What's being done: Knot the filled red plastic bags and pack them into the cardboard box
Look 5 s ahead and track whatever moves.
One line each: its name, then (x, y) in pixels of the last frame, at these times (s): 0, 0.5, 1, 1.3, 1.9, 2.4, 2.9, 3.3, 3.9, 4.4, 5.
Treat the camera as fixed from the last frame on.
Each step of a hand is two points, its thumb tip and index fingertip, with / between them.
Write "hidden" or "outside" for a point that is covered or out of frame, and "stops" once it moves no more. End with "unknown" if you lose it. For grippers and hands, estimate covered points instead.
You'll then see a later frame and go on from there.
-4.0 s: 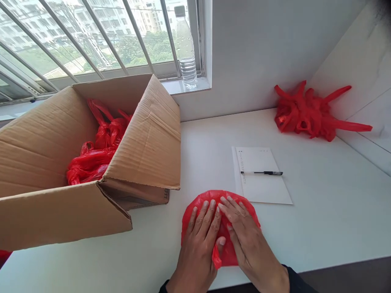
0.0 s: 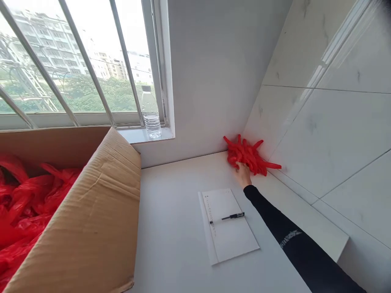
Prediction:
filled red plastic bag: (237, 157) (222, 211) outside outside outside outside (192, 281) (196, 276) (194, 280) (189, 270) (191, 264)
right hand: (231, 162)/(233, 160) (246, 241)/(236, 220) outside/(214, 264) (209, 262)/(205, 258) (212, 269)/(208, 271) (211, 279)/(204, 278) (209, 287)/(202, 281) (213, 275)/(205, 276) (209, 276)/(202, 277) (208, 292)/(201, 255) outside/(203, 253)

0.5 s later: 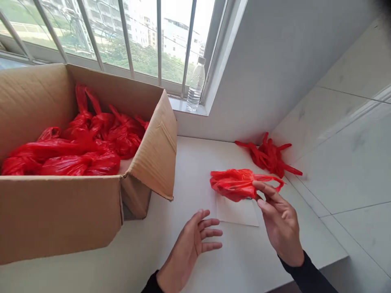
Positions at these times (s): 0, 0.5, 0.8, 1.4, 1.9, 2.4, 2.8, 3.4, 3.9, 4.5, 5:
filled red plastic bag: (235, 184) (208, 243) (204, 243) (208, 244) (203, 230) (199, 220) (203, 219) (200, 221) (199, 213) (200, 210) (201, 208)
left hand: (204, 209)/(214, 212) (213, 231)/(208, 217) (207, 221)/(204, 212) (212, 217)/(213, 214) (205, 213)/(207, 210) (207, 222)/(203, 214) (207, 224)/(206, 211) (204, 223)/(205, 210) (209, 215)/(203, 199) (213, 220)/(201, 206) (207, 215)/(210, 215)
right hand: (261, 200)/(255, 185) (223, 233)/(225, 211) (221, 209)/(215, 208) (222, 213)/(217, 215) (220, 218)/(214, 217) (218, 222)/(211, 219) (221, 217)/(214, 217) (219, 217)/(211, 217) (216, 225)/(213, 204) (215, 225)/(215, 204) (216, 225)/(216, 202)

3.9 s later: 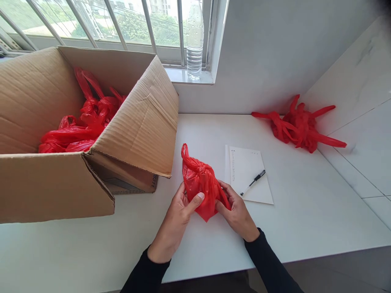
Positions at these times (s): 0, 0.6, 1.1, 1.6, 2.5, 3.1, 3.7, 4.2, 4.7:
left hand: (205, 192)/(202, 176) (209, 197)/(201, 182) (204, 191)/(210, 191) (201, 189)/(207, 188) (211, 195)/(208, 191) (213, 199)/(212, 191) (210, 200)/(211, 189) (215, 209)/(213, 191) (209, 188)/(212, 187)
right hand: (215, 200)/(214, 180) (214, 201)/(216, 180) (215, 200)/(218, 179) (215, 202)/(216, 182) (214, 204)/(218, 179) (217, 199)/(220, 178) (217, 200)/(219, 178) (223, 192)/(219, 180) (221, 198)/(217, 193)

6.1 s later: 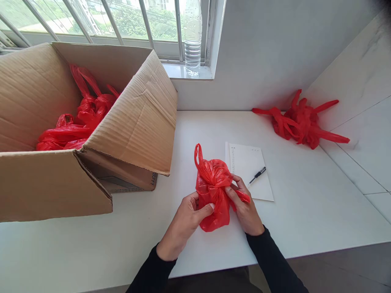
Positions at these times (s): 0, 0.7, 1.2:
filled red plastic bag: (214, 192) (212, 199) (212, 209)
left hand: (221, 203)/(218, 198) (206, 188)/(209, 183) (213, 198)/(214, 189)
right hand: (228, 186)/(225, 177) (224, 191)/(221, 187) (225, 189)/(220, 184)

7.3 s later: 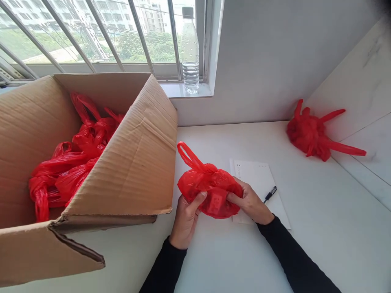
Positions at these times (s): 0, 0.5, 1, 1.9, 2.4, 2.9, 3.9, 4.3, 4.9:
filled red plastic bag: (211, 191) (209, 193) (210, 194) (213, 186) (209, 183) (208, 181) (206, 181) (207, 183) (219, 185)
left hand: (206, 192)/(206, 185) (206, 192)/(204, 182) (206, 190)/(206, 183) (218, 200)/(209, 180) (211, 192)/(206, 178) (212, 195)/(205, 178) (212, 196)/(202, 175) (211, 199)/(203, 179) (210, 195)/(213, 185)
right hand: (225, 193)/(218, 183) (223, 202)/(216, 185) (224, 197)/(218, 189) (227, 190)/(222, 180) (224, 196)/(220, 182) (228, 195)/(222, 180) (223, 201)/(218, 183) (227, 193)/(219, 181) (222, 202)/(220, 186)

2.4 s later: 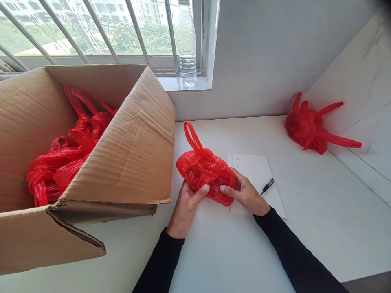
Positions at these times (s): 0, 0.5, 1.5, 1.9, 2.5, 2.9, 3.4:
filled red plastic bag: (206, 175) (206, 173) (204, 173) (204, 175) (217, 177) (214, 185) (214, 197)
left hand: (208, 184)/(204, 171) (209, 187)/(202, 171) (210, 187)/(199, 168) (209, 191)/(201, 172) (207, 187)/(210, 177) (208, 186)/(211, 178) (208, 187)/(207, 194)
right hand: (221, 187)/(217, 174) (225, 186)/(219, 172) (220, 192)/(215, 175) (224, 184)/(216, 173) (219, 193)/(217, 178) (221, 187)/(216, 181) (228, 180)/(227, 183)

